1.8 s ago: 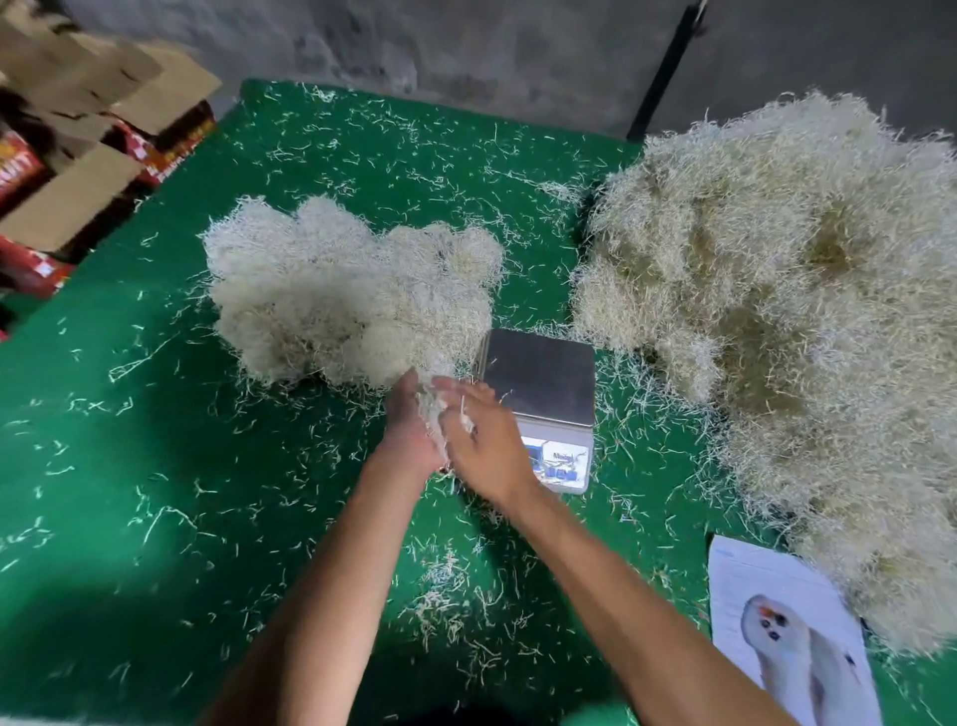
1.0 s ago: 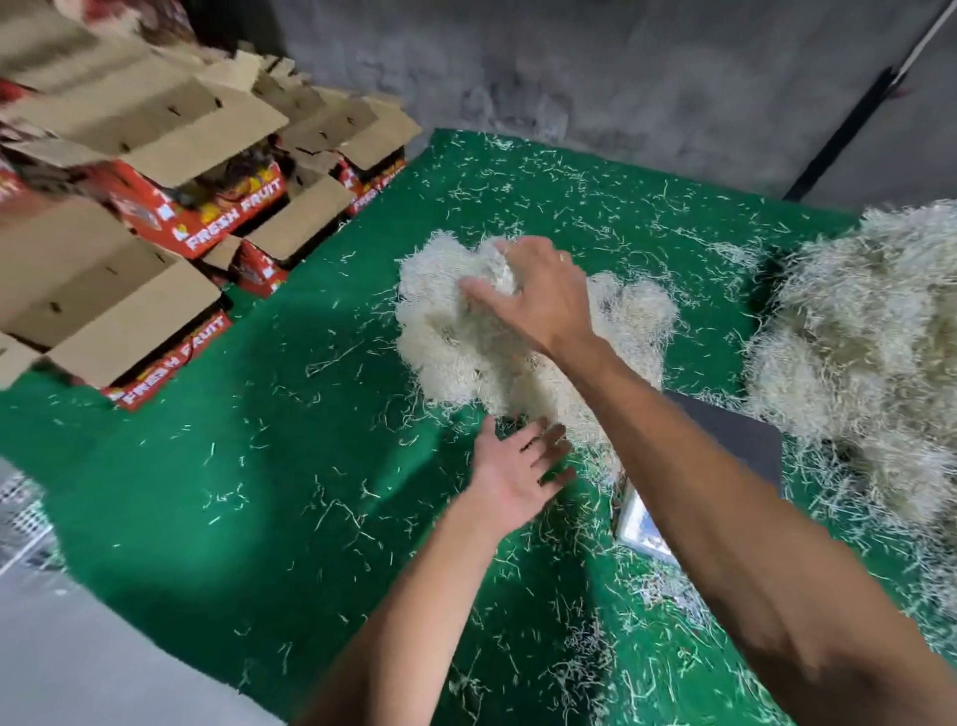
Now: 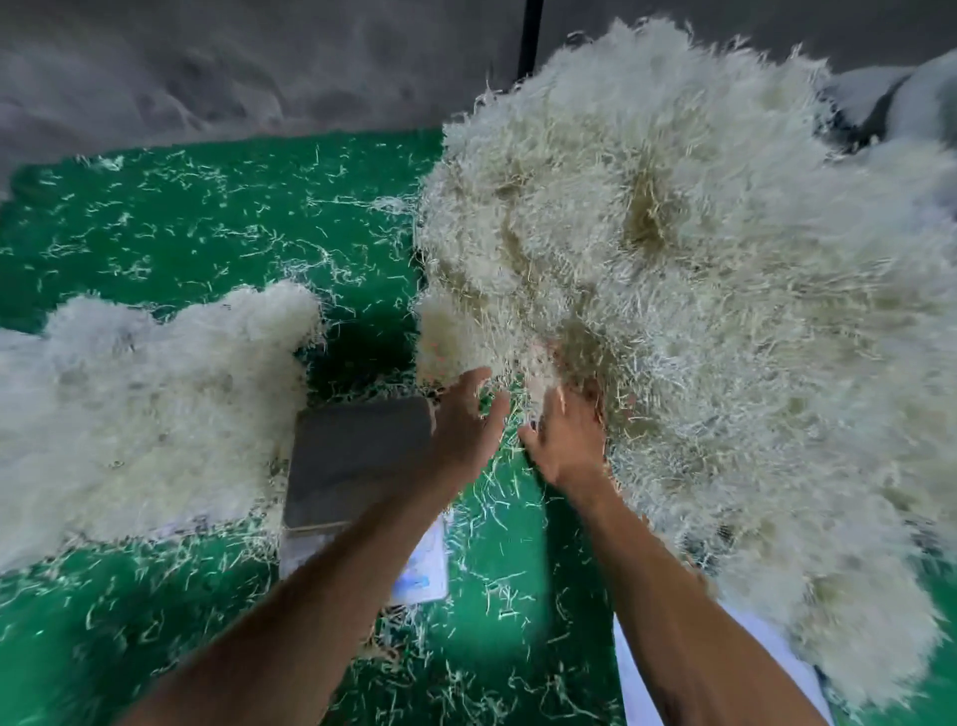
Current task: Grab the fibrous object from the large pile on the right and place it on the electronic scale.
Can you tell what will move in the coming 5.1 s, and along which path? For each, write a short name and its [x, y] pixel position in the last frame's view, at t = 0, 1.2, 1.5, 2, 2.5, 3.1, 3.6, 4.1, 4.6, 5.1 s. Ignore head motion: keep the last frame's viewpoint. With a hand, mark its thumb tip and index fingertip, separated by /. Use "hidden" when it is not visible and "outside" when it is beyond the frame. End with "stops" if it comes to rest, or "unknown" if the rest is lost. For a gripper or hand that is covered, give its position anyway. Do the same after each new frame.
clump of pale shredded fibre: [535, 374] [493, 571] [423, 674] outside [120, 722] [225, 686] [369, 657] [370, 662] [367, 651] [366, 647]
left hand: [511, 390]/[494, 374] [512, 646]/[514, 615] outside/[441, 705] outside [104, 722]/[54, 699] [194, 687]/[146, 646] [342, 673]/[298, 632] [338, 666]/[299, 638] stops
right hand: [521, 422]/[549, 388] [484, 533]/[504, 517] [452, 646]/[468, 659] outside/[220, 697] outside/[234, 707] [370, 661]/[409, 627] [565, 502]/[560, 498] [446, 565]/[477, 532] [473, 554]/[489, 554] [545, 414]/[535, 421]

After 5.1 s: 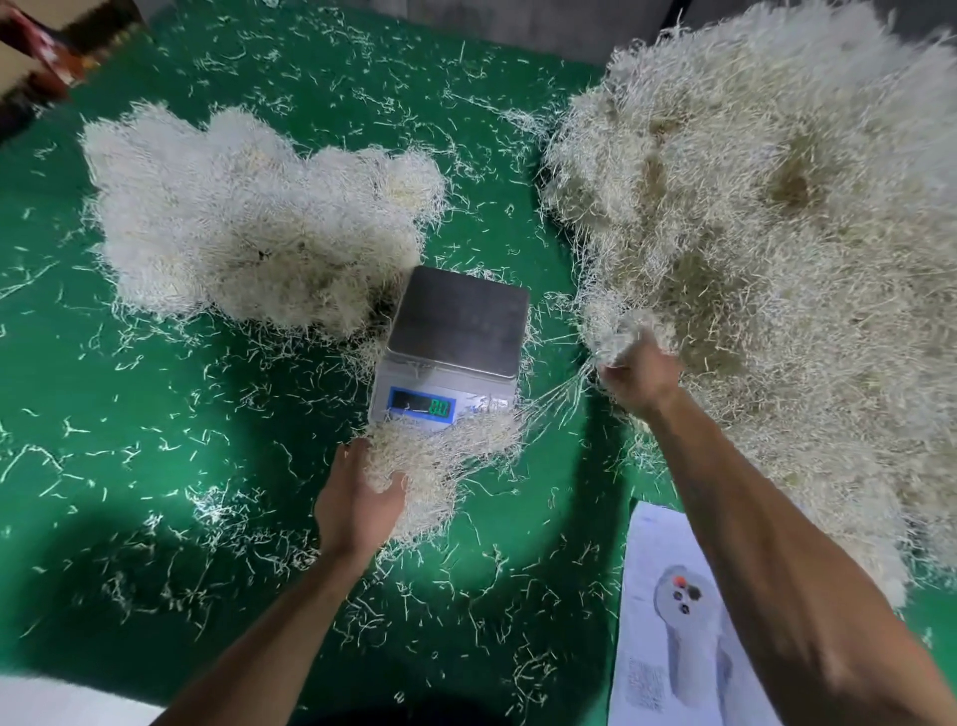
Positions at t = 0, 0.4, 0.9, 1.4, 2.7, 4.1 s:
clump of pale shredded fibre: [426, 467] [425, 467] [478, 511] [461, 370] [489, 304] [504, 308]
left hand: [405, 475]/[375, 444] [399, 470]/[380, 447] [484, 466]/[485, 463] [415, 388]/[406, 373] [427, 263]/[399, 267] [529, 292]/[502, 249]
right hand: [632, 332]/[616, 340] [550, 372]/[559, 379] [492, 540]/[486, 502] [528, 354]/[517, 401] [610, 309]/[589, 325] [527, 264]/[557, 258]

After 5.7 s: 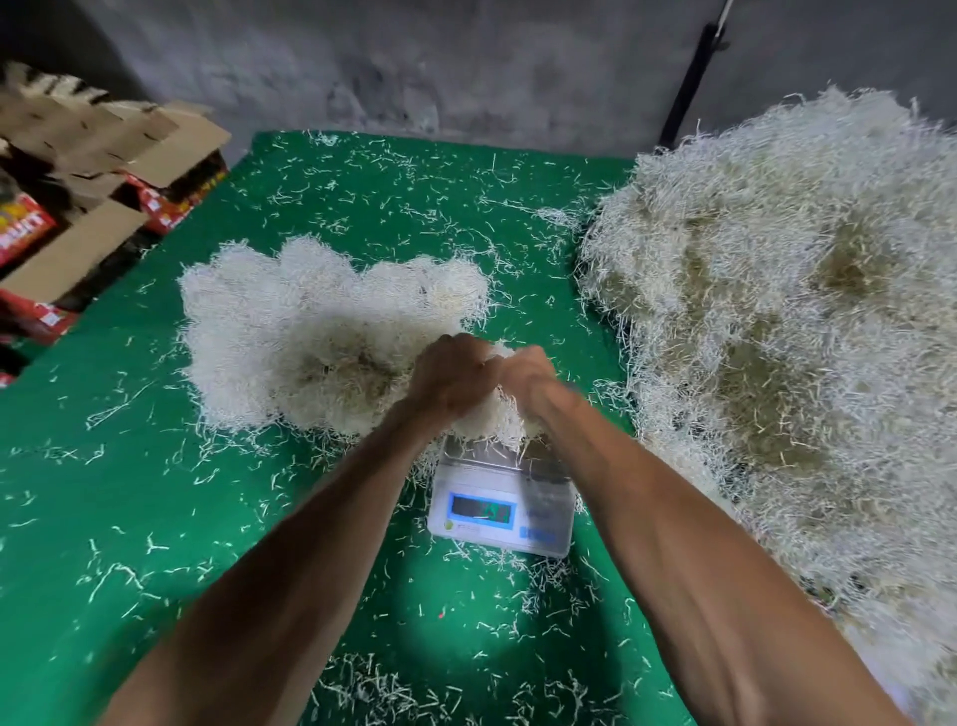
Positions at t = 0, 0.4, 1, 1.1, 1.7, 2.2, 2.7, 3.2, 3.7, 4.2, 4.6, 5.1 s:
clump of pale shredded fibre: [493, 401] [495, 404] [531, 390] [505, 391] [511, 403] [512, 403] [512, 403] [512, 403] [511, 386] [485, 395] [487, 375] [501, 399]
small ball of pale shredded fibre: hidden hidden [577, 397] [594, 405] [659, 437] [567, 539] [547, 594] [455, 538] [471, 386] [464, 437] [467, 427] [484, 447]
left hand: [497, 352]/[479, 380] [498, 360]/[498, 380] [472, 358]/[490, 357] [463, 365]/[481, 370] [532, 430]/[458, 401] [575, 532]/[554, 511] [552, 585]/[579, 591] [465, 486]/[449, 484] [482, 393]/[463, 354] [498, 398]/[484, 396] [501, 381]/[507, 391] [503, 382]/[471, 384]
right hand: [499, 377]/[503, 385] [505, 378]/[499, 384] [599, 348]/[595, 383] [623, 357]/[612, 391] [667, 431]/[703, 435] [620, 534]/[580, 536] [531, 552]/[523, 547] [531, 461]/[529, 446] [484, 410]/[505, 414] [527, 411]/[512, 397] [517, 382]/[510, 390] [491, 371]/[509, 385]

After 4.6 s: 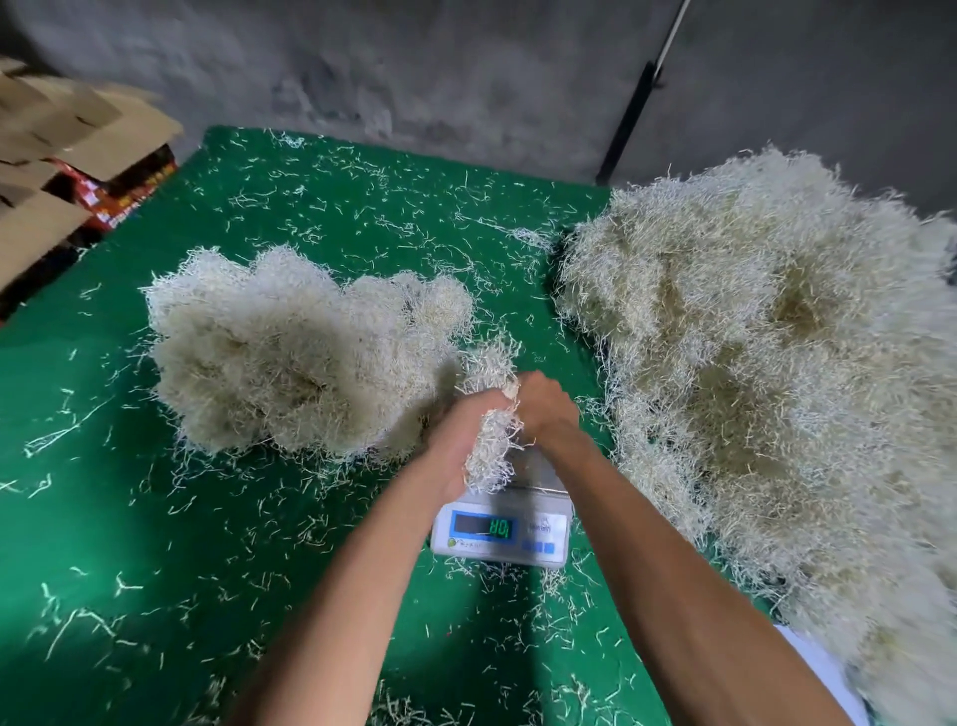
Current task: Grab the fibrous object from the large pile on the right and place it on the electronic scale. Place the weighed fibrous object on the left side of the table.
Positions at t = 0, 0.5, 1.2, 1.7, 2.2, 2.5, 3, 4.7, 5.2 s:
clump of pale shredded fibre: [496, 397] [509, 419] [535, 400] [560, 431] [506, 433] [508, 432] [508, 432] [393, 461] [431, 421]
small ball of pale shredded fibre: [486, 449] [498, 465] [490, 432] [464, 445] [411, 457] [389, 467] [397, 486] [388, 296] [388, 296]
left hand: [522, 406]/[520, 413] [521, 405]/[478, 405] [514, 375]/[457, 389] [471, 417]/[424, 410] [390, 422]/[380, 443] [348, 439]/[348, 452] [372, 458]/[352, 477] [358, 427]/[390, 420] unknown
right hand: [520, 402]/[515, 411] [497, 392]/[512, 405] [537, 359]/[550, 375] [563, 380]/[566, 397] [511, 396]/[516, 386] [523, 395]/[526, 380] [526, 400]/[530, 384] [346, 411]/[349, 416] [421, 401]/[422, 404]

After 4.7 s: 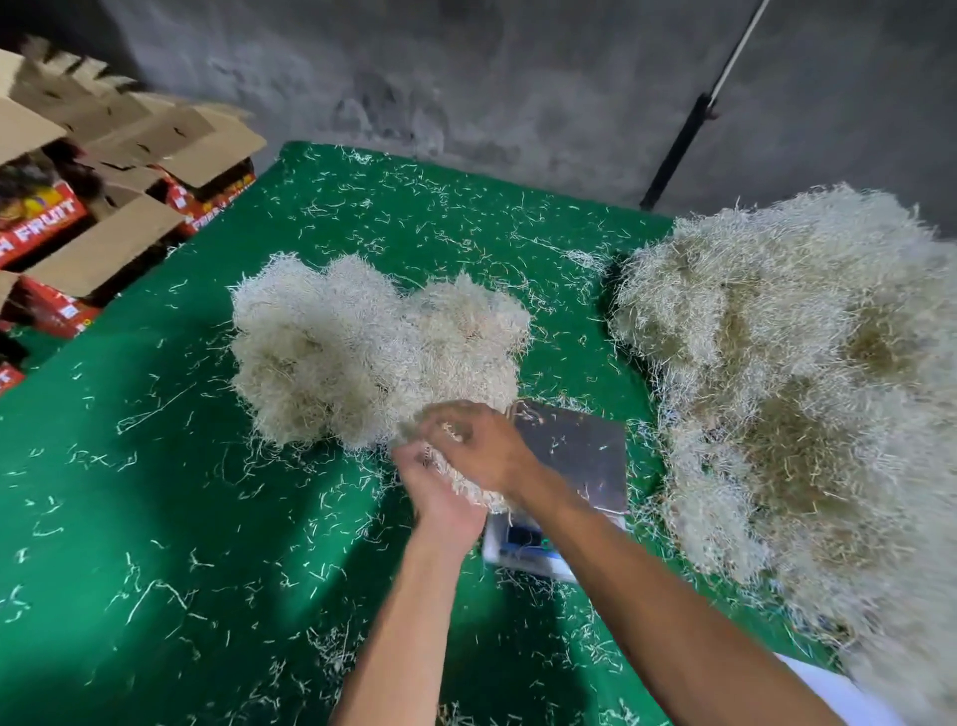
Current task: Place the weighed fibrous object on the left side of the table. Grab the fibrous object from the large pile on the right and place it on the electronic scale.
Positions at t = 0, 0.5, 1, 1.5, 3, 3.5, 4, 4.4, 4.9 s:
clump of pale shredded fibre: [461, 467] [502, 430] [574, 413] [567, 437] stops
small ball of pale shredded fibre: [456, 311] [456, 311] [456, 311] [458, 302] [467, 390] [462, 367] [445, 302] [443, 292] [443, 292]
right hand: [422, 415]/[419, 420] [493, 411]/[494, 414] [565, 384]/[571, 404] [570, 317]/[551, 359] [448, 378]/[445, 342] [458, 353]/[457, 330] [470, 265]/[456, 283] [512, 359]/[483, 386] [633, 427]/[589, 419]

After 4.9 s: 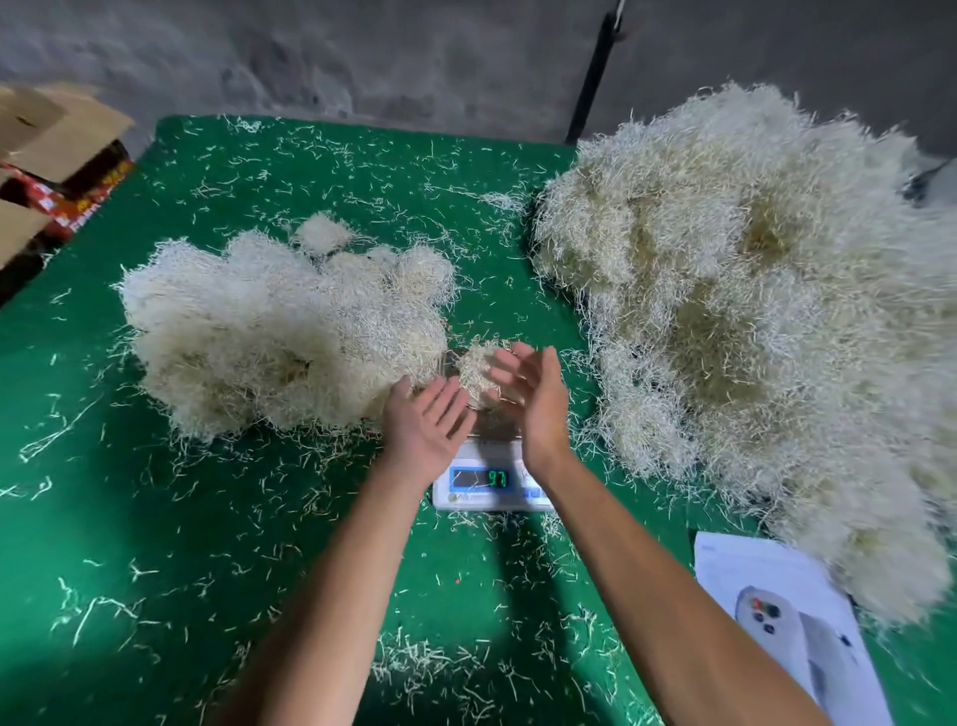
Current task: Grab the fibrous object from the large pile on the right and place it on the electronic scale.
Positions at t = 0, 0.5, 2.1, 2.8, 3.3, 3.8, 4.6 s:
loose tuft of pale shredded fibre: hidden hidden [594, 518] [577, 505] [595, 469] [602, 485] [602, 485]
left hand: [410, 376]/[452, 380] [420, 370]/[449, 375] [527, 572]/[520, 558] [509, 479]/[512, 497] [507, 480]/[514, 492] [511, 417]/[516, 391] [453, 431]/[443, 411]
right hand: [546, 350]/[507, 352] [579, 367]/[553, 369] [569, 562]/[554, 519] [559, 532]/[555, 527] [601, 484]/[600, 467] [517, 453]/[507, 446] [538, 382]/[527, 329]

